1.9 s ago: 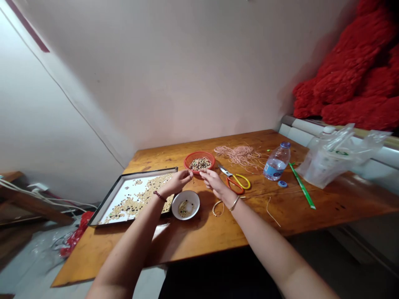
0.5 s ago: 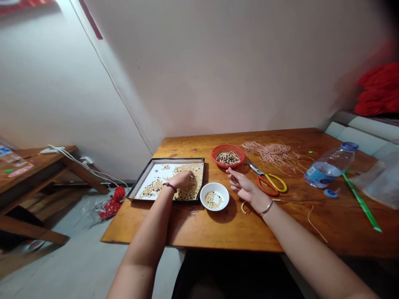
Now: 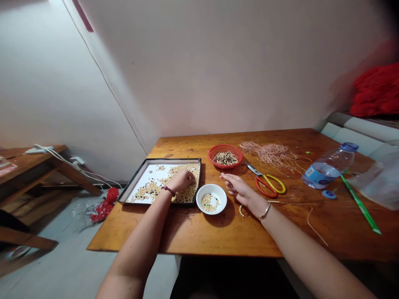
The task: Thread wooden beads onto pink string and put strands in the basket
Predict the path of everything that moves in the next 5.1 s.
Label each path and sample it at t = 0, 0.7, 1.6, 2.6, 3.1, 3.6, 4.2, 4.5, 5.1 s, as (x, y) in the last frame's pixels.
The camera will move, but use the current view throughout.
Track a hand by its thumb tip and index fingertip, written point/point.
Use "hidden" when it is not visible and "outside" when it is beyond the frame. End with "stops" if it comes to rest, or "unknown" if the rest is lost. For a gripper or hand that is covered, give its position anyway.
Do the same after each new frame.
left hand: (194, 181)/(194, 183) (213, 199)/(214, 199) (173, 171)/(172, 167) (176, 170)/(178, 167) (139, 179)/(134, 179) (129, 170)/(125, 173) (127, 165)/(124, 165) (128, 166)/(123, 164) (137, 179)/(134, 182)

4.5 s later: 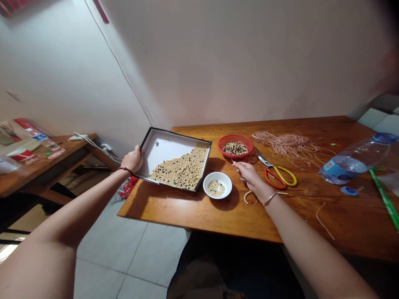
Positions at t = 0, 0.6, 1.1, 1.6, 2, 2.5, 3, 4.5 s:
black-edged white tray of beads: (174, 160) (178, 171) (177, 167) stops
left hand: (143, 151)/(140, 150) (152, 164)/(150, 166) (179, 186)/(186, 168) (197, 185)/(205, 168) (200, 179)/(202, 176) (199, 173)/(195, 176) (193, 169)/(189, 174) (226, 187)/(218, 186)

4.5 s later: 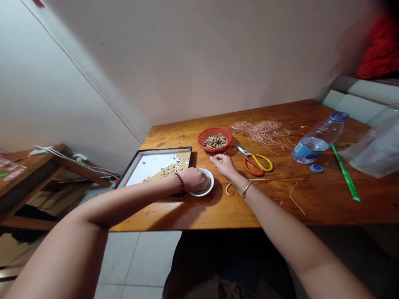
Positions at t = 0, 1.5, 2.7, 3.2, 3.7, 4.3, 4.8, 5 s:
pink string with needle and threaded wooden beads: (228, 185) (228, 186) (223, 182) (219, 183) (213, 181) stops
left hand: (208, 184)/(201, 184) (208, 175)/(206, 178) (205, 177)/(206, 176) stops
right hand: (209, 157)/(212, 162) (210, 156)/(212, 161) (209, 166)/(213, 171) (208, 180)/(216, 183) stops

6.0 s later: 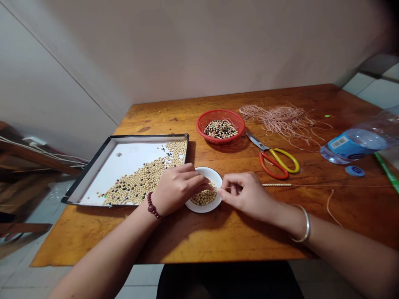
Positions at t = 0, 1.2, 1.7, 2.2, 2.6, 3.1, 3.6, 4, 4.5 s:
pink string with needle and threaded wooden beads: (223, 192) (224, 188) (224, 189) (221, 192) (238, 196) (239, 194) (239, 197) stops
left hand: (210, 188)/(206, 184) (211, 183)/(203, 179) (212, 183)/(206, 181) (214, 187)/(211, 183) (211, 192)/(210, 180) (211, 198)/(210, 192) (210, 185)/(210, 183) (210, 182)/(208, 177) (213, 187)/(208, 182)
right hand: (218, 192)/(226, 198) (217, 187)/(224, 193) (217, 188)/(224, 194) (215, 190)/(221, 196) (222, 174)/(227, 182) (224, 166)/(230, 183) (225, 170)/(242, 184) (225, 172)/(240, 187) (225, 174)/(240, 187)

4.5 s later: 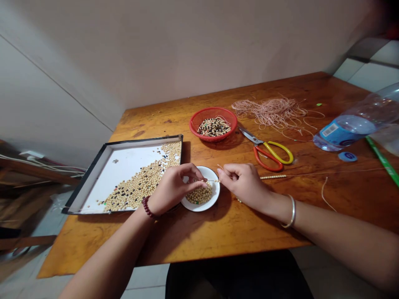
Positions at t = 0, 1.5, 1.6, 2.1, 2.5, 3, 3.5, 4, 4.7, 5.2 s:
left hand: (208, 186)/(203, 181) (209, 187)/(207, 181) (209, 186)/(206, 181) (208, 185)/(207, 180) (209, 185)/(207, 176) (206, 178)/(198, 166) (208, 182)/(200, 170) (205, 176)/(198, 169) (207, 178)/(202, 173) (207, 174)/(200, 169)

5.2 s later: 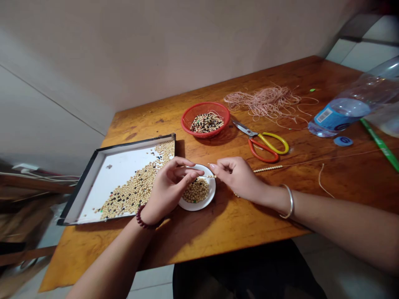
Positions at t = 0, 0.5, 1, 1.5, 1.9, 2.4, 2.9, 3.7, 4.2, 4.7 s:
left hand: (199, 173)/(193, 168) (200, 173)/(193, 168) (201, 175)/(194, 169) (200, 178)/(199, 171) (199, 178)/(198, 168) (202, 181)/(200, 174) (204, 180)/(205, 177) (194, 172)/(194, 173) (197, 176)/(197, 174) (205, 196)/(205, 183)
right hand: (209, 166)/(226, 178) (209, 166)/(227, 179) (209, 166)/(227, 178) (209, 166)/(226, 177) (209, 165)/(227, 178) (209, 166)/(226, 179) (209, 167)/(224, 180) (212, 156)/(205, 177) (211, 161)/(215, 169) (208, 170)/(213, 177)

